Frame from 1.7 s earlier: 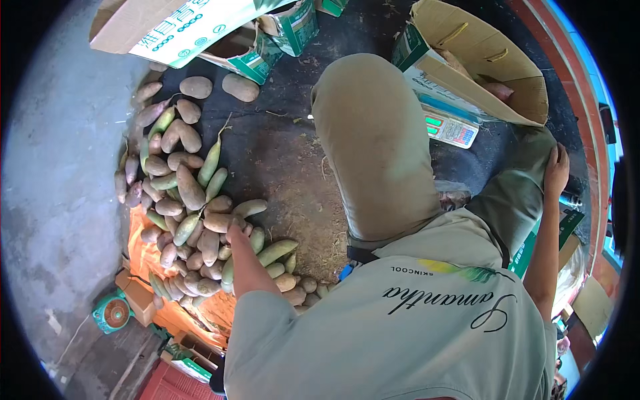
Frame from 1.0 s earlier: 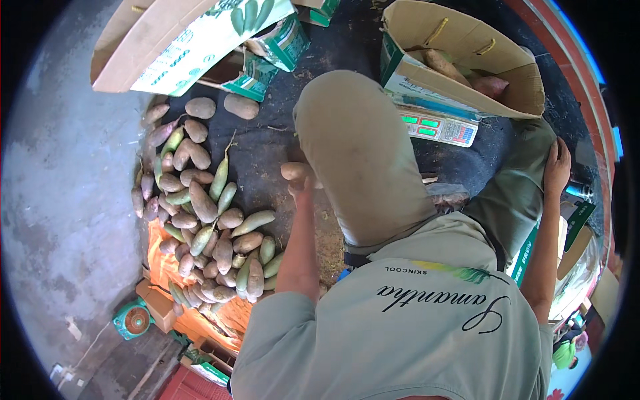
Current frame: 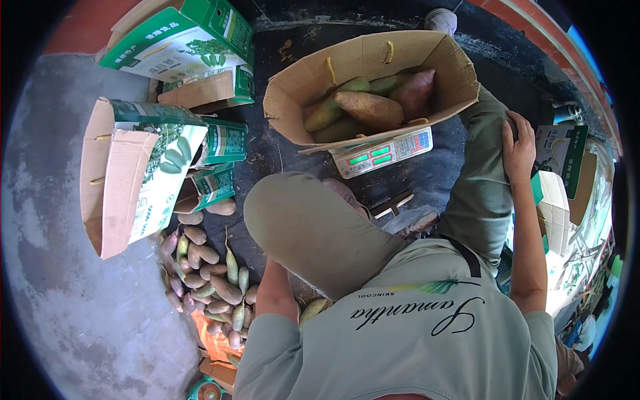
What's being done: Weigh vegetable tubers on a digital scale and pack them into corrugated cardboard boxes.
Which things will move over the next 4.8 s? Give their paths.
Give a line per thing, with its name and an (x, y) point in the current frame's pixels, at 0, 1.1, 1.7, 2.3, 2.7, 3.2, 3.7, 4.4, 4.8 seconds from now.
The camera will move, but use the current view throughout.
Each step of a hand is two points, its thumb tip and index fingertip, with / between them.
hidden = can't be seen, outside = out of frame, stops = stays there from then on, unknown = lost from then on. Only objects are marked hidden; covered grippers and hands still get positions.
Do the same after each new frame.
oblong brown tuber: hidden (201, 159) (371, 78) (381, 75) stops
left hand: (283, 227)/(268, 225) (214, 187)/(178, 182) (369, 84)/(349, 55) (218, 194)/(220, 194) (277, 251)/(282, 253) (299, 263)/(302, 264) (305, 253)/(303, 253) (313, 273)/(315, 277) (299, 281)/(290, 282)
right hand: (507, 123)/(513, 114) (503, 122)/(507, 111) (502, 121)/(508, 111) (504, 121)/(509, 111) (504, 118)/(510, 108) (503, 116)/(510, 105) (501, 113)/(506, 98) (513, 109)/(516, 95) (522, 108)/(525, 95)

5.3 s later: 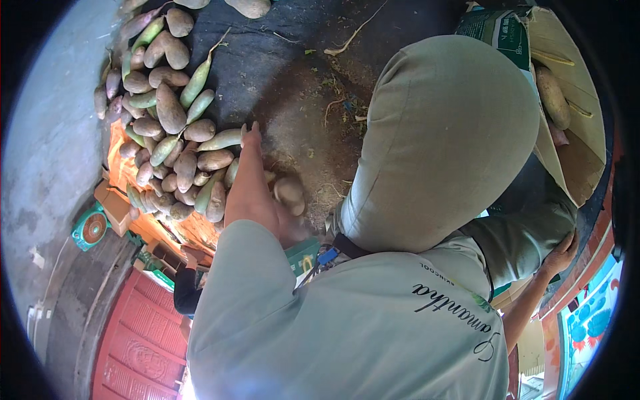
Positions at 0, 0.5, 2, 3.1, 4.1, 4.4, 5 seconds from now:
pale green radish with long thin root: (224, 139) (247, 96) (259, 80) stops
left hand: (257, 121)/(245, 123) (272, 80)/(270, 76) (279, 91)/(264, 84) unknown

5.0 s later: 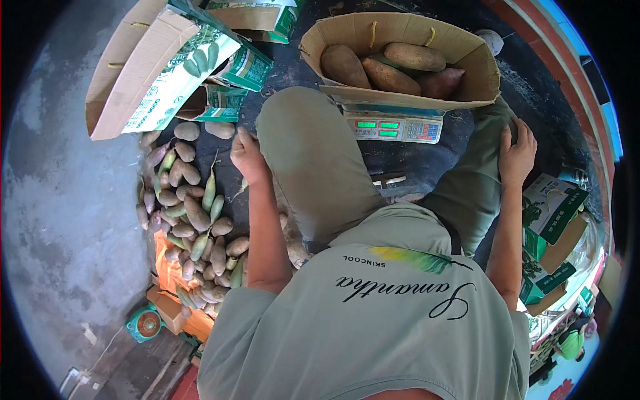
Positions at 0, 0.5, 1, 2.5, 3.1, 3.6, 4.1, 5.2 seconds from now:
green and white cardboard box with green flaps: (553, 212) (553, 212) (553, 212) (553, 212) (539, 193) (532, 183) (529, 126) (545, 121)
left hand: (244, 128)/(258, 141) (208, 100)/(234, 124) (264, 94)/(279, 119) (262, 120)/(272, 139) (265, 127)/(277, 146) (292, 108)/(294, 133) (283, 112)/(288, 137) (333, 88)/(333, 81)
right hand: (509, 128)/(518, 118) (505, 121)/(515, 112) (503, 120)/(513, 110) (438, 95)/(439, 85) (546, 179)/(566, 175) (542, 187)/(543, 188) (558, 115)/(555, 115) (435, 36)/(433, 28)

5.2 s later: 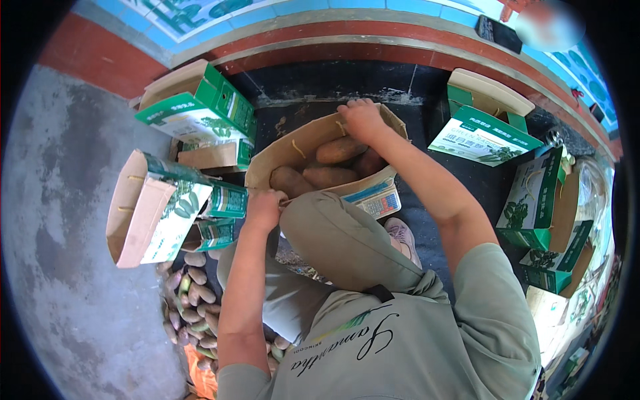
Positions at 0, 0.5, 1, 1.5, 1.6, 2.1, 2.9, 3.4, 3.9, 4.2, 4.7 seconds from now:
open cardboard box with yellow handles: (326, 155) (337, 159) (440, 190) (478, 282) (478, 284) (471, 277) stops
green and white cardboard box with green flaps: (484, 122) (484, 122) (484, 122) (484, 122) (484, 122) (484, 122) (483, 127) (479, 136) (397, 119) (337, 118) (321, 142)
oblong brown tuber: (340, 150) (349, 151) (451, 186) (486, 279) (489, 284) (488, 284) (488, 284) hidden hidden hidden hidden
plump dark brown tuber: (290, 182) (296, 175) (392, 164) (467, 277) (466, 264) hidden hidden hidden hidden hidden hidden
left hand: (287, 204)/(286, 199) (287, 197)/(285, 196) (387, 196)/(386, 193) (462, 246)/(460, 243) (443, 223)/(439, 218) (260, 188)/(261, 188) (265, 195)/(264, 196) (271, 194)/(270, 193) (270, 192)/(268, 192) stops
right hand: (350, 121)/(347, 114) (366, 124)/(363, 124) (482, 186)/(486, 183) (514, 285)/(515, 285) (515, 283)/(514, 283) (485, 198)/(486, 196) (487, 144)/(489, 135) (504, 140)/(505, 139) (446, 99)/(444, 91) (353, 134)/(348, 130) (327, 173)/(319, 173)

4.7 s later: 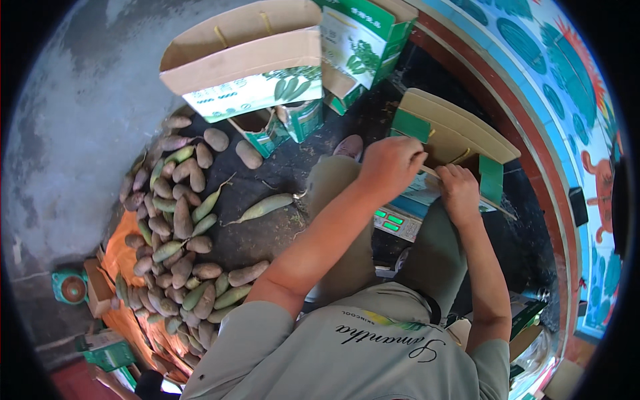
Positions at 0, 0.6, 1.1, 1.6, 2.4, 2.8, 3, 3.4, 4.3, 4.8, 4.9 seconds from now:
green and white cardboard box with green flaps: (450, 155) (443, 148) (445, 153) (435, 157) (432, 158) stops
left hand: (422, 154)/(418, 153) (436, 160)/(428, 161) (441, 162)/(432, 162) (438, 165)/(432, 163) (453, 172)/(445, 170) (480, 178)/(482, 175) (505, 183)/(507, 181) (504, 159)/(500, 169) (490, 137)/(495, 170) (512, 171)/(512, 203) (513, 181)/(509, 213)
right hand: (445, 181)/(443, 176) (439, 181)/(440, 174) (439, 190)/(441, 178) (443, 199)/(449, 189) (450, 203)/(454, 188) (451, 203)/(450, 189) (474, 187)/(472, 175) (491, 170)/(477, 168) (465, 172)/(461, 161) (505, 193)/(508, 203) (504, 205)/(507, 212)

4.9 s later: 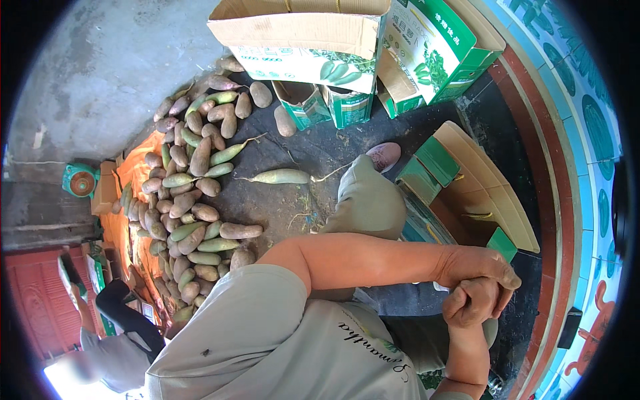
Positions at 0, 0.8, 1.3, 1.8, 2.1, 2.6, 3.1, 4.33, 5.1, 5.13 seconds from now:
thick green radish: hidden (275, 203) (275, 203) (275, 203) (275, 203) (326, 178) (335, 174) (510, 352) hidden hidden
left hand: (517, 285)/(495, 313) (514, 291)/(487, 315) (522, 246)/(518, 272) (382, 101)/(401, 102) (325, 152)/(325, 153) (335, 201)/(324, 197) (340, 201)/(332, 203) (446, 191)/(433, 172) (457, 188)/(454, 184) (455, 176)/(453, 173)
right hand: (498, 298)/(496, 307) (441, 291)/(448, 286) (485, 255)/(490, 249) (475, 231)/(483, 220) (449, 242)/(466, 223) (444, 251)/(464, 230) (444, 254)/(462, 232) (449, 233)/(450, 234) stops

